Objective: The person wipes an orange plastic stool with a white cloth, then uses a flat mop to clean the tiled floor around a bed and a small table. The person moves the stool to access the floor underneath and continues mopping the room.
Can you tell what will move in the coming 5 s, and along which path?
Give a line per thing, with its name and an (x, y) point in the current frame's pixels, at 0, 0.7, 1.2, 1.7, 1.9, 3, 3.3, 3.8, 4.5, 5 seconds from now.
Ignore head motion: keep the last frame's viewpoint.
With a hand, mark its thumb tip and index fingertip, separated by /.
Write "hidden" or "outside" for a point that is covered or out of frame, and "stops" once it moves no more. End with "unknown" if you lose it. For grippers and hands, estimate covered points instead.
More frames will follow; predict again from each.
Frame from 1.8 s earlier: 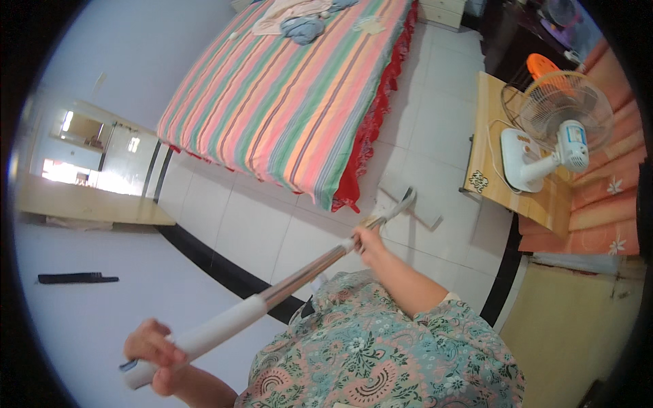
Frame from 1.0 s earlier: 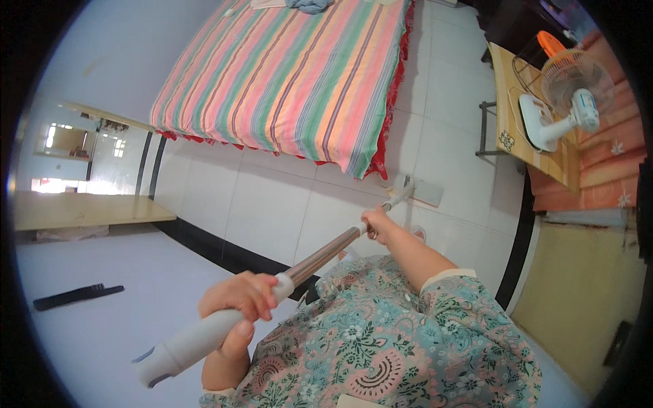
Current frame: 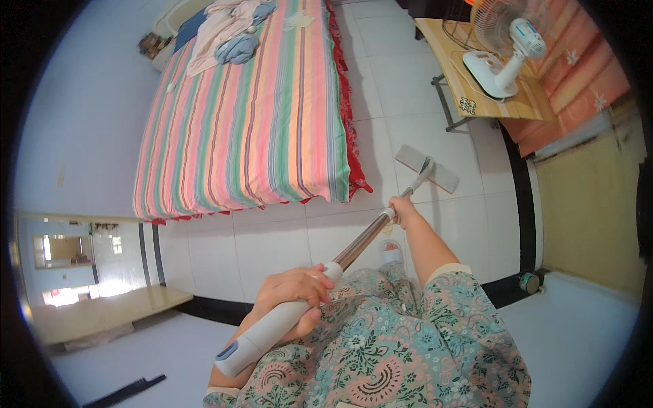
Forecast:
flat mop with grey and metal handle: (365, 238) (246, 276) (347, 215) (460, 179) (469, 194) (248, 264) (361, 311) (405, 330) (234, 234) (351, 221)
left hand: (320, 308)/(313, 306) (141, 317)/(145, 312) (286, 266)/(277, 253) (464, 193)/(465, 186) (477, 208)/(482, 202) (126, 281)/(123, 272) (262, 358)/(267, 356) (354, 373)/(360, 377) (132, 251)/(134, 246) (251, 255)/(253, 249)
right hand: (389, 202)/(398, 196) (301, 244)/(303, 249) (374, 187)/(379, 188) (463, 170)/(462, 172) (472, 188)/(472, 190) (303, 240)/(305, 243) (411, 285)/(408, 290) (432, 307)/(432, 307) (299, 220)/(292, 223) (399, 200)/(405, 202)

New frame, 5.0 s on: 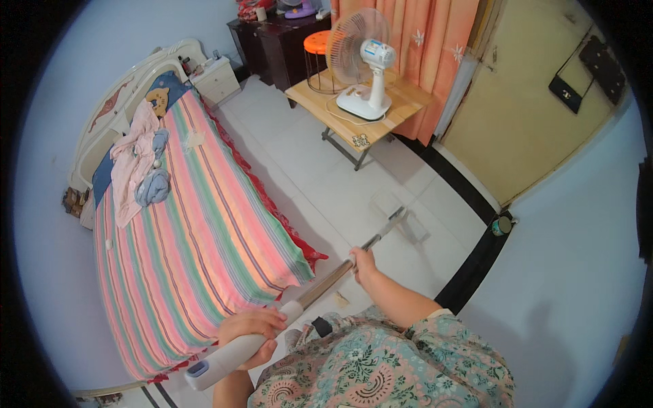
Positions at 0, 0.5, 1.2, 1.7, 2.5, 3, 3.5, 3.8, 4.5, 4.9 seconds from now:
flat mop with grey and metal handle: (326, 284) (406, 209) (340, 354) outside (246, 362) (214, 395) outside (177, 404) (206, 391) (166, 407)
left hand: (277, 340)/(274, 336) (418, 217)/(415, 214) outside outside (188, 406)/(188, 405) outside outside outside outside outside
right hand: (351, 248)/(357, 247) (402, 196)/(404, 199) (349, 299)/(355, 302) (292, 374)/(297, 375) (290, 314)/(291, 317) (261, 355)/(261, 357) (211, 385)/(223, 380) (225, 372)/(231, 371) (241, 348)/(246, 346) (197, 382)/(203, 377)

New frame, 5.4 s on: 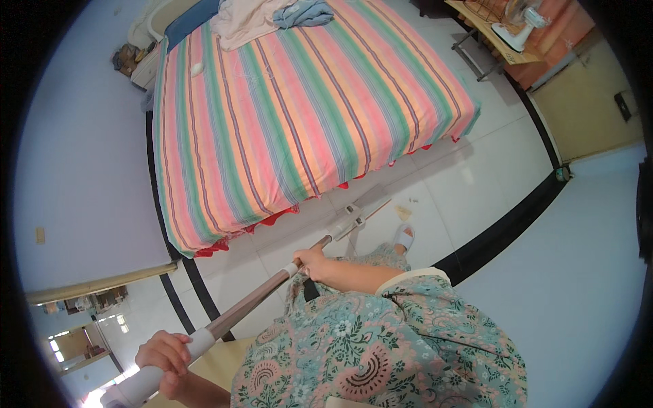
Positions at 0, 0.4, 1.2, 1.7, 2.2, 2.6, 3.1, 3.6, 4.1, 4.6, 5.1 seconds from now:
flat mop with grey and metal handle: (267, 289) (338, 229) (470, 149) (359, 233) (429, 174) (493, 154) (517, 193) (430, 210) (396, 195) (483, 242) (548, 220)
left hand: (175, 374)/(174, 372) (285, 290)/(278, 287) (524, 144)/(517, 141) (354, 337)/(303, 315) (439, 204)/(423, 191) (539, 170)/(526, 160) (565, 201)/(561, 195) (463, 237)/(453, 229) (378, 181)/(350, 140) (533, 230)/(521, 213) (589, 220)/(586, 209)
right hand: (293, 257)/(315, 248) (357, 199)/(377, 190) (459, 152)/(458, 155) (369, 216)/(368, 216) (431, 158)/(434, 160) (476, 145)/(473, 147) (501, 192)/(495, 196) (425, 202)/(418, 207) (394, 190)/(390, 196) (469, 243)/(463, 246) (527, 218)/(524, 221)

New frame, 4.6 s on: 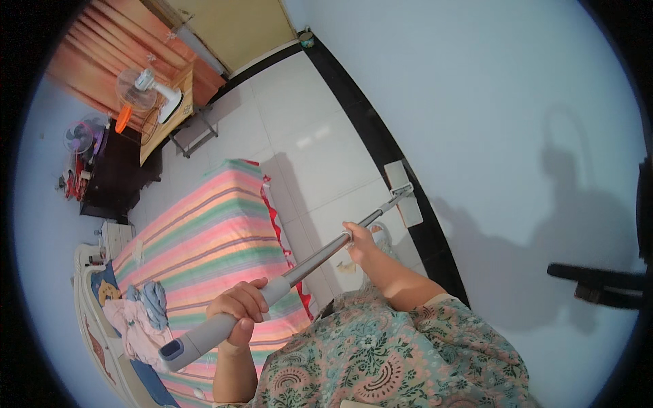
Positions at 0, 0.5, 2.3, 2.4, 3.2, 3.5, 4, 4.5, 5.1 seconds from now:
flat mop with grey and metal handle: (319, 257) (311, 129) (271, 32) (271, 34) (266, 87) (262, 63) (274, 56) (289, 113) (290, 164)
left hand: (249, 322)/(243, 320) (269, 117)/(256, 126) (250, 9)/(247, 11) (249, 11)/(246, 14) (223, 54)/(219, 64) (231, 35)/(226, 42) (255, 34)/(252, 38) (261, 92)/(257, 98) (245, 168)/(243, 172)
right hand: (345, 223)/(348, 227) (326, 130)/(330, 134) (284, 48)/(286, 48) (284, 50)/(286, 50) (288, 98)/(291, 99) (279, 71)/(282, 72) (280, 67)/(284, 66) (299, 120)/(305, 118) (304, 151)/(313, 146)

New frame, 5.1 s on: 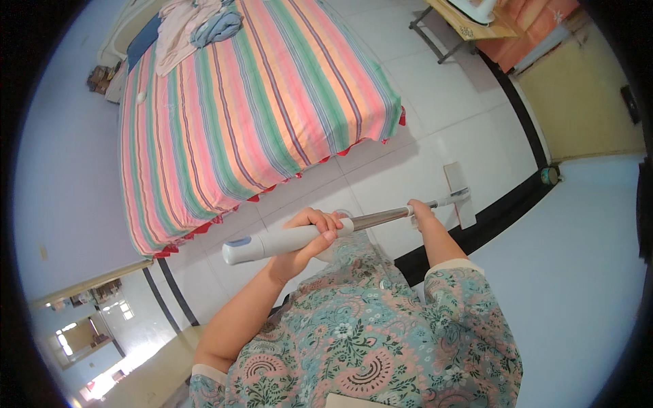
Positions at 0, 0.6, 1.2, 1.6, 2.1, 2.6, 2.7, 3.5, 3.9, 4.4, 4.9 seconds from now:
flat mop with grey and metal handle: (377, 218) (300, 233) (203, 284) (257, 302) (197, 303) (142, 298) (148, 292) (130, 302) (155, 278) (129, 285) (143, 286)
left hand: (333, 238)/(327, 234) (222, 248)/(218, 244) (127, 316)/(128, 304) (173, 359)/(166, 346) (136, 342)/(131, 335) (92, 324)/(91, 318) (99, 319)/(97, 315) (82, 328)/(84, 326) (114, 310)/(110, 307) (87, 303)/(87, 302) (101, 311)/(100, 310)
right hand: (409, 203)/(416, 209) (354, 215)/(355, 218) (270, 276)/(273, 266) (319, 281)/(323, 277) (257, 283)/(261, 279) (200, 281)/(201, 276) (210, 273)/(210, 267) (173, 285)/(175, 282) (201, 249)/(201, 245) (175, 273)/(176, 269) (186, 264)/(187, 261)

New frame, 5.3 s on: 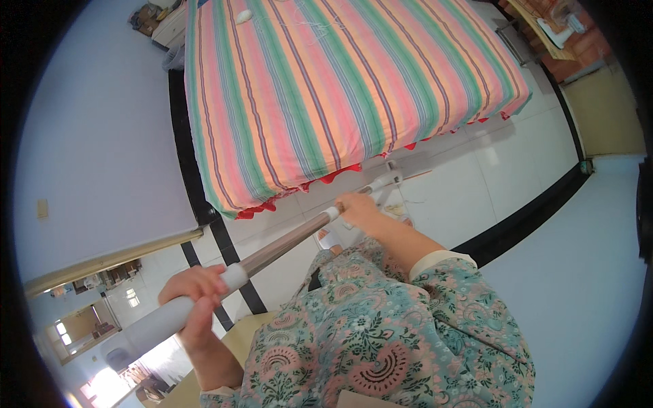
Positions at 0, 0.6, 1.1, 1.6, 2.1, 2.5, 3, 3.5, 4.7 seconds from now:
flat mop with grey and metal handle: (296, 237) (215, 257) (288, 237) (396, 224) (356, 222) (380, 242) (493, 314) (517, 316) (449, 395)
pale yellow wooden door: (237, 342) hidden hidden hidden hidden hidden hidden hidden outside
left hand: (208, 307)/(202, 303) (121, 313)/(128, 315) (165, 310)/(165, 299) (410, 378)/(381, 361) (312, 318)/(285, 281) (241, 369)/(235, 323) outside/(523, 402) (561, 393)/(565, 372) (516, 390)/(514, 383)
right hand: (341, 211)/(339, 209) (271, 229)/(269, 227) (327, 217)/(330, 213) (406, 191)/(409, 188) (379, 215)/(382, 212) (402, 229)/(405, 224) (482, 274)/(481, 278) (486, 287)/(487, 288) (309, 359)/(308, 361)

